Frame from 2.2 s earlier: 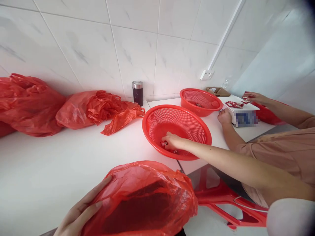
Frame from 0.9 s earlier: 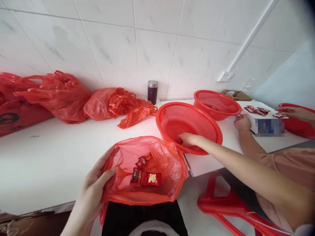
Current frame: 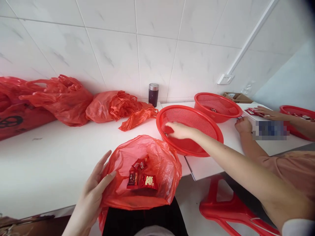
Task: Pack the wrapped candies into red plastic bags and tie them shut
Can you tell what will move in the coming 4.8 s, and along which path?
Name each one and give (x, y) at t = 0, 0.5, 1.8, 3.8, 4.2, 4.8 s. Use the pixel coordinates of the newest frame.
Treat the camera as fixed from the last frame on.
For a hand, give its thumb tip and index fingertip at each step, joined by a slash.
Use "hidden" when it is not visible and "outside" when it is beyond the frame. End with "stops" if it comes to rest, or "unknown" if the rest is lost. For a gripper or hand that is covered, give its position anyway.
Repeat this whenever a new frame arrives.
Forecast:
red plastic bag: (142, 172) (142, 172) (132, 179) (115, 161) (111, 163) (117, 171)
handful of wrapped candies: (141, 176) (141, 177) (135, 185) hidden hidden hidden
left hand: (118, 168)/(111, 151) (104, 181)/(106, 166) (65, 168)/(67, 170) unknown
right hand: (168, 134)/(163, 129) (204, 122)/(202, 119) (170, 143)/(169, 144) (153, 102)/(150, 94) (101, 106)/(103, 100) (128, 153)/(127, 144)

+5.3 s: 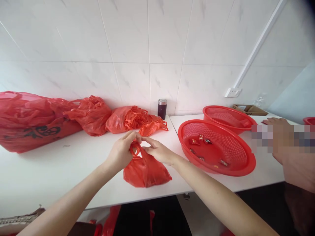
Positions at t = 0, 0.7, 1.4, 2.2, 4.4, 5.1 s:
red plastic bag: (145, 169) (139, 169) (146, 164) (148, 164) (39, 163) (39, 163)
red plastic bag: (152, 128) (152, 128) (152, 128) (152, 128) (152, 128) (144, 141)
right hand: (142, 148)/(136, 141) (151, 165)/(159, 161) (150, 159)/(153, 158) (155, 167)/(159, 158) (168, 130)/(168, 128) (240, 123)/(235, 123)

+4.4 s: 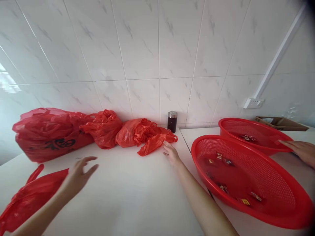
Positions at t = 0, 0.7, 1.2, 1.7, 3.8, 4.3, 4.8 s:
red plastic bag: (153, 144) (153, 166) (161, 171) (150, 192) hidden hidden hidden
left hand: (105, 162)/(104, 158) (140, 177)/(141, 179) (137, 195)/(127, 179) (115, 192)/(122, 195) unknown
right hand: (180, 148)/(180, 145) (277, 147)/(268, 145) (164, 177)/(161, 174) (179, 186)/(185, 194) (192, 152)/(191, 147) (189, 190)/(181, 176) (194, 156)/(191, 155)

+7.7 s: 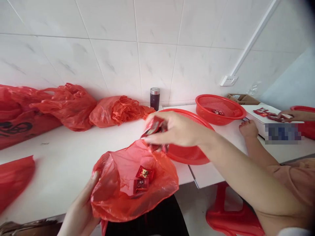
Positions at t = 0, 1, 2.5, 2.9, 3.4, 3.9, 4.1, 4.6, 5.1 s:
red plastic bag: (134, 182) (127, 183) (119, 164) (117, 151) (121, 161) (121, 183) (120, 179) (121, 173) (132, 170)
handful of wrapped candies: (156, 133) (135, 179) hidden hidden hidden hidden hidden hidden hidden
left hand: (101, 172)/(110, 163) (85, 189)/(88, 176) (41, 136)/(45, 141) (46, 120)/(52, 123) (61, 114)/(66, 123) (134, 149)/(132, 144) (121, 130)/(122, 141) (124, 153)/(128, 154) (126, 148)/(133, 141)
right hand: (147, 143)/(144, 140) (182, 129)/(180, 128) (178, 112)/(170, 112) (171, 108)/(164, 107) (173, 115)/(167, 115) (99, 136)/(92, 137) (124, 132)/(120, 124) (130, 145)/(125, 141) (132, 147)/(134, 153)

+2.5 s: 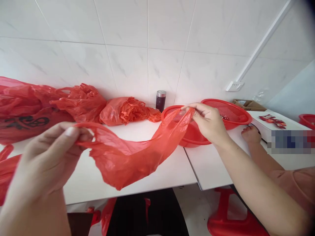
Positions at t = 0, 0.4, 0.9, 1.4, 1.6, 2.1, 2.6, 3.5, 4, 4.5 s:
red plastic bag: (133, 156) (131, 144) (134, 155) (136, 175) (131, 174) (133, 166) (141, 166) (144, 159) (145, 150) (146, 151)
left hand: (70, 126)/(73, 131) (75, 113)/(80, 116) (86, 109)/(89, 117) (146, 144)/(144, 139) (135, 126)/(134, 136) (136, 147)/(140, 148) (137, 144)/(142, 138) (131, 151)/(132, 158) (132, 145)/(133, 147) (131, 146)/(132, 147)
right hand: (187, 112)/(179, 112) (181, 109)/(174, 107) (182, 114)/(177, 114) (122, 127)/(116, 129) (137, 128)/(134, 121) (144, 139)/(139, 135) (143, 143)/(143, 149) (156, 152)/(156, 152) (160, 145)/(160, 146) (161, 145)/(160, 146)

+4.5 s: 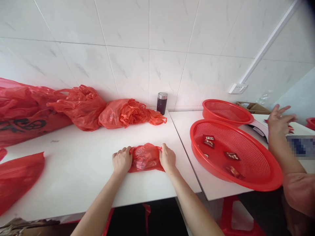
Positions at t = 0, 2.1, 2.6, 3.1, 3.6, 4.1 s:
red plastic bag: (146, 158) (21, 182) (20, 178) (18, 173) stops
red plastic bag: (157, 118) (157, 118) (157, 118) (157, 123) (152, 146) (147, 171)
left hand: (131, 151)/(132, 152) (23, 164)/(6, 163) unknown
right hand: (162, 150)/(161, 151) (164, 150)/(168, 150) (159, 138)/(159, 133) (155, 135)/(154, 130) (160, 154)/(155, 148) (158, 152)/(156, 149)

